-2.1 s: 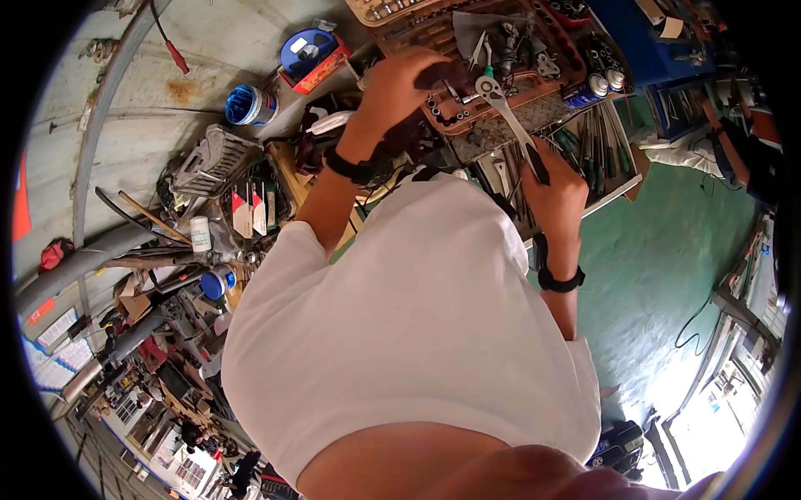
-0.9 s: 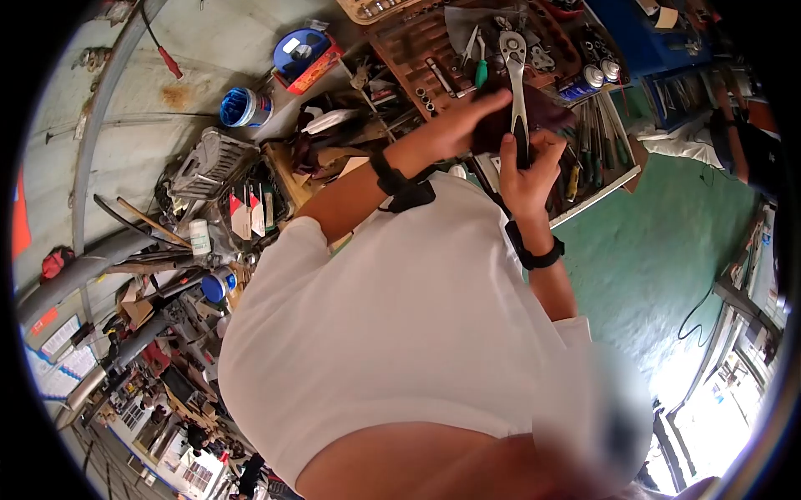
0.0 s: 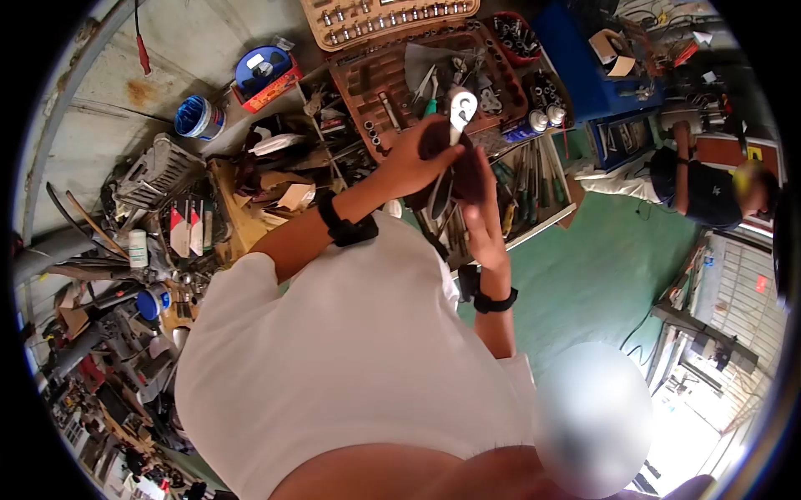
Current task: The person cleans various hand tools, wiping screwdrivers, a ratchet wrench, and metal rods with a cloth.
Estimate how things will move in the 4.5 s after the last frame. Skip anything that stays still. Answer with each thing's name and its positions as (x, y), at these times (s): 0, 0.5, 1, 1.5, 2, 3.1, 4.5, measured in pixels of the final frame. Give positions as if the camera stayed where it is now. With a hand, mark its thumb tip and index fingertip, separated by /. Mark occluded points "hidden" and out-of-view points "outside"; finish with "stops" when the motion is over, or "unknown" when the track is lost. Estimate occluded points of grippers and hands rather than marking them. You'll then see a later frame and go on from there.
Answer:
chrome ratchet wrench with black handle: (449, 152) (453, 161) (451, 171) (446, 148) (415, 167) hidden (426, 225)
dark maroon cloth: (456, 162) (467, 163) (451, 169) (443, 174) (428, 202) (427, 253) (457, 264)
left hand: (460, 152)/(455, 132) (464, 160)/(459, 140) (454, 162)/(454, 135) (420, 120)/(405, 93) (436, 161)/(418, 161) (483, 226)/(445, 229) (410, 226)/(413, 198)
right hand: (466, 206)/(478, 152) (498, 172)/(483, 147) (449, 180)/(458, 148) (431, 181)/(450, 160) (407, 206)/(424, 169) (421, 238)/(438, 217) (447, 281)/(459, 253)

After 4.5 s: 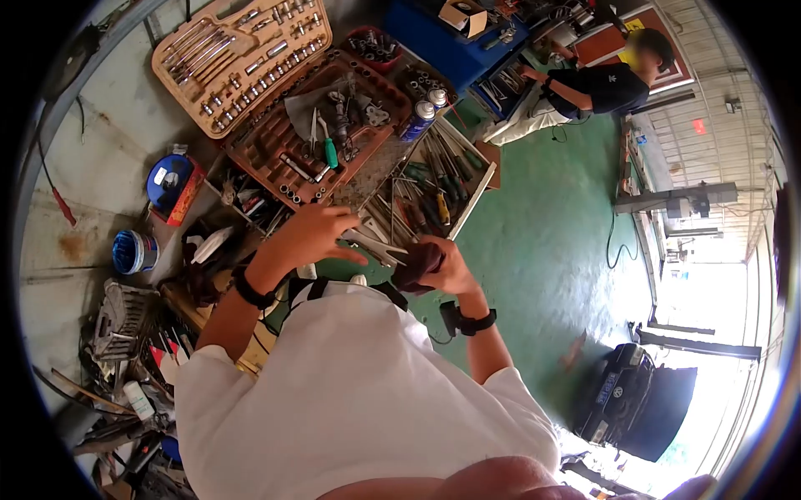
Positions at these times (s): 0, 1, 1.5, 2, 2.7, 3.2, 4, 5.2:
chrome ratchet wrench with black handle: (373, 246) (412, 301) (389, 287) (380, 282) (406, 317) (387, 306) hidden (344, 230)
dark maroon cloth: (417, 265) (436, 306) (407, 279) (392, 257) (407, 287) (405, 288) (375, 266) (372, 250)
left hand: (360, 254)/(351, 230) (387, 300)/(383, 287) (370, 291)/(358, 285) (362, 277)/(350, 276) (387, 307)/(378, 305) (368, 311)/(357, 309) (378, 243)/(385, 240) (330, 215)/(334, 214)
right hand: (416, 283)/(414, 255) (439, 324)/(435, 297) (416, 298)/(420, 284) (404, 281)/(402, 259) (427, 300)/(409, 279) (415, 307)/(411, 281) (382, 276)/(391, 256) (370, 257)/(378, 243)

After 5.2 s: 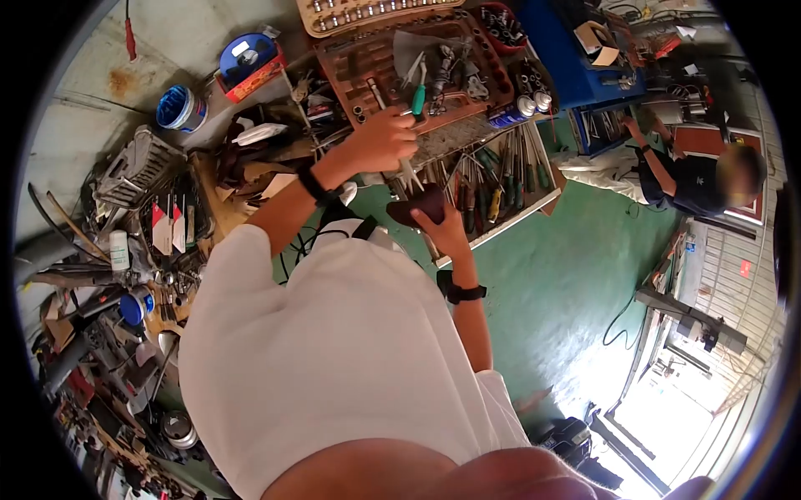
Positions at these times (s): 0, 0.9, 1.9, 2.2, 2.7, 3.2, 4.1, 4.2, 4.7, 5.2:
chrome ratchet wrench with black handle: (408, 172) (365, 86) (367, 78) (364, 79) stops
dark maroon cloth: (418, 207) (376, 136) (407, 158) (408, 161) (423, 181) (417, 133) (321, 127) (320, 123) (355, 118) (406, 161)
chrome ratchet wrench with green handle: (419, 90) (419, 90) (419, 90) (419, 90) (419, 90) (419, 90) (426, 79) (429, 79) (431, 109) (429, 192)
left hand: (396, 153)/(401, 154) (373, 84)/(375, 89) (369, 70)/(366, 78) (367, 74)/(357, 82) (371, 79)/(355, 78) (420, 161)/(428, 130) (308, 132)/(315, 116) (310, 135)/(314, 115) (328, 122)/(362, 107) (389, 167)/(390, 130)
right hand: (413, 213)/(427, 204) (374, 121)/(389, 127) (415, 151)/(427, 160) (415, 155)/(425, 166) (447, 161)/(448, 175) (438, 122)/(429, 136) (416, 98)/(434, 80) (422, 97)/(440, 81) (436, 136)/(448, 121) (430, 219)/(434, 202)

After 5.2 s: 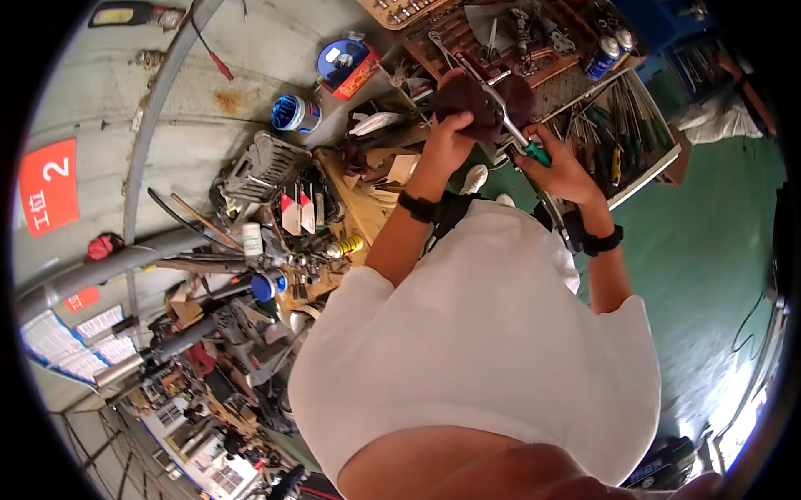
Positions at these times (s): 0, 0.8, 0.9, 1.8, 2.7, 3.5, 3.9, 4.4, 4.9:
dark maroon cloth: (481, 102) (505, 220) (506, 205) (521, 167) (516, 199) (521, 201) (536, 191) (501, 196) (544, 179)
chrome ratchet wrench with green handle: (516, 131) (544, 226) (542, 217) (562, 193) (553, 203) (555, 196) (556, 197) (525, 199) (548, 176)
left hand: (462, 107)/(460, 79) (509, 242)/(522, 205) (520, 216)/(516, 178) (501, 145)/(512, 136) (497, 215)/(512, 155) (520, 229)/(517, 165) (536, 217)/(530, 158) (491, 216)/(498, 182) (553, 208)/(565, 169)
right hand: (521, 158)/(524, 142) (550, 231)/(569, 236) (553, 224)/(570, 231) (571, 213)/(578, 202) (566, 220)/(568, 213) (561, 214)/(557, 203) (565, 215)/(565, 196) (555, 241)/(564, 240) (569, 221)/(575, 222)

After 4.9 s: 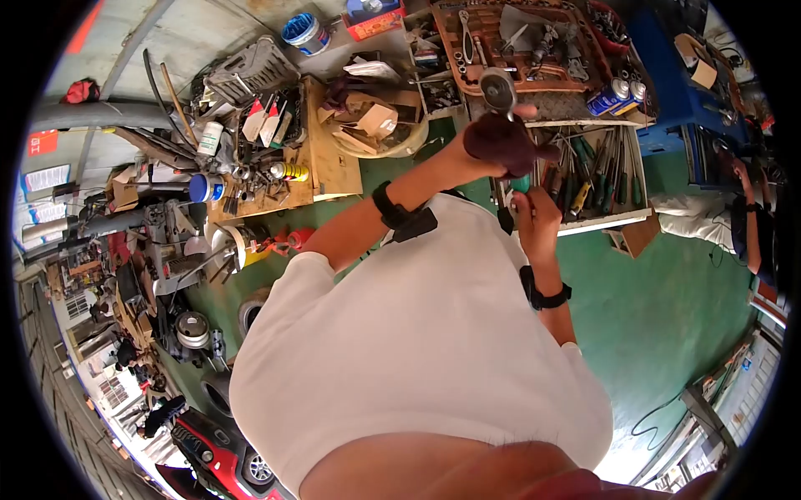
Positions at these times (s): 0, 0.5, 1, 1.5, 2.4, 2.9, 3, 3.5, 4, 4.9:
dark maroon cloth: (506, 144) (529, 164) (506, 155) (534, 164) (553, 162) (530, 158) (521, 148) (546, 141) (555, 138) (511, 165)
chrome ratchet wrench with green handle: (511, 145) (524, 165) (506, 155) (542, 143) (568, 146) (563, 146) (555, 142) (568, 121) (587, 122) (559, 137)
left hand: (504, 175)/(529, 143) (535, 180)/(540, 161) (521, 169)/(523, 148) (521, 202)/(529, 128) (522, 174)/(541, 126) (475, 164)/(498, 117) (472, 167)/(505, 122) (515, 178)/(530, 103) (534, 166)/(514, 82) (514, 185)/(512, 79)
right hand: (516, 195)/(522, 199) (520, 217)/(530, 214) (519, 204)/(535, 200) (513, 164)/(554, 141) (533, 148)/(571, 135) (518, 160)/(564, 131) (506, 155)/(558, 120) (537, 140)/(573, 80) (574, 131)/(607, 109) (526, 188)/(517, 119)

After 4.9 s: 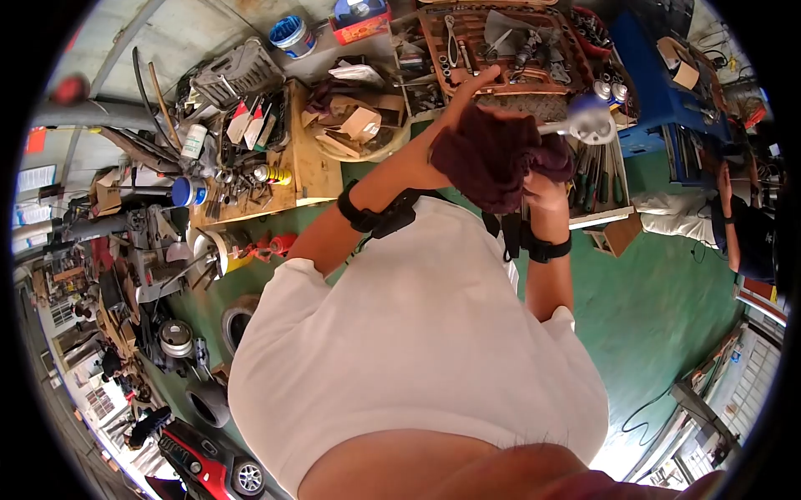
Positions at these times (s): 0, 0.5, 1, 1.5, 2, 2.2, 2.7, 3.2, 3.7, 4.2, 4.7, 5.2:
dark maroon cloth: (498, 157) (502, 157) (503, 144) (515, 142) (506, 173) (513, 161) (500, 175) (493, 166) (509, 178) (495, 152) (444, 170) (435, 150)
chrome ratchet wrench with green handle: (544, 130) (548, 124) (534, 119) (550, 120) (492, 142) (497, 136) (502, 148) (509, 155) (498, 152) (454, 121) (404, 100) (403, 86)
left hand: (501, 178)/(500, 75) (498, 182)/(499, 81) (507, 166)/(495, 88) (474, 168)/(485, 112) (494, 168)/(517, 128) (501, 159)/(511, 120) (507, 159)/(511, 122) (504, 163)/(515, 122) (506, 164)/(514, 131) (458, 142)/(464, 108) (410, 108)/(411, 83) (412, 90)/(421, 103)
right hand: (514, 178)/(504, 114) (530, 159)/(534, 118) (514, 143)/(528, 120) (529, 132)/(547, 119) (489, 180)/(501, 156) (491, 173)/(499, 142) (478, 172)/(494, 130) (482, 174)/(496, 143) (486, 174)/(500, 141) (480, 159)/(491, 108) (451, 151)/(458, 137) (429, 143)/(447, 122)

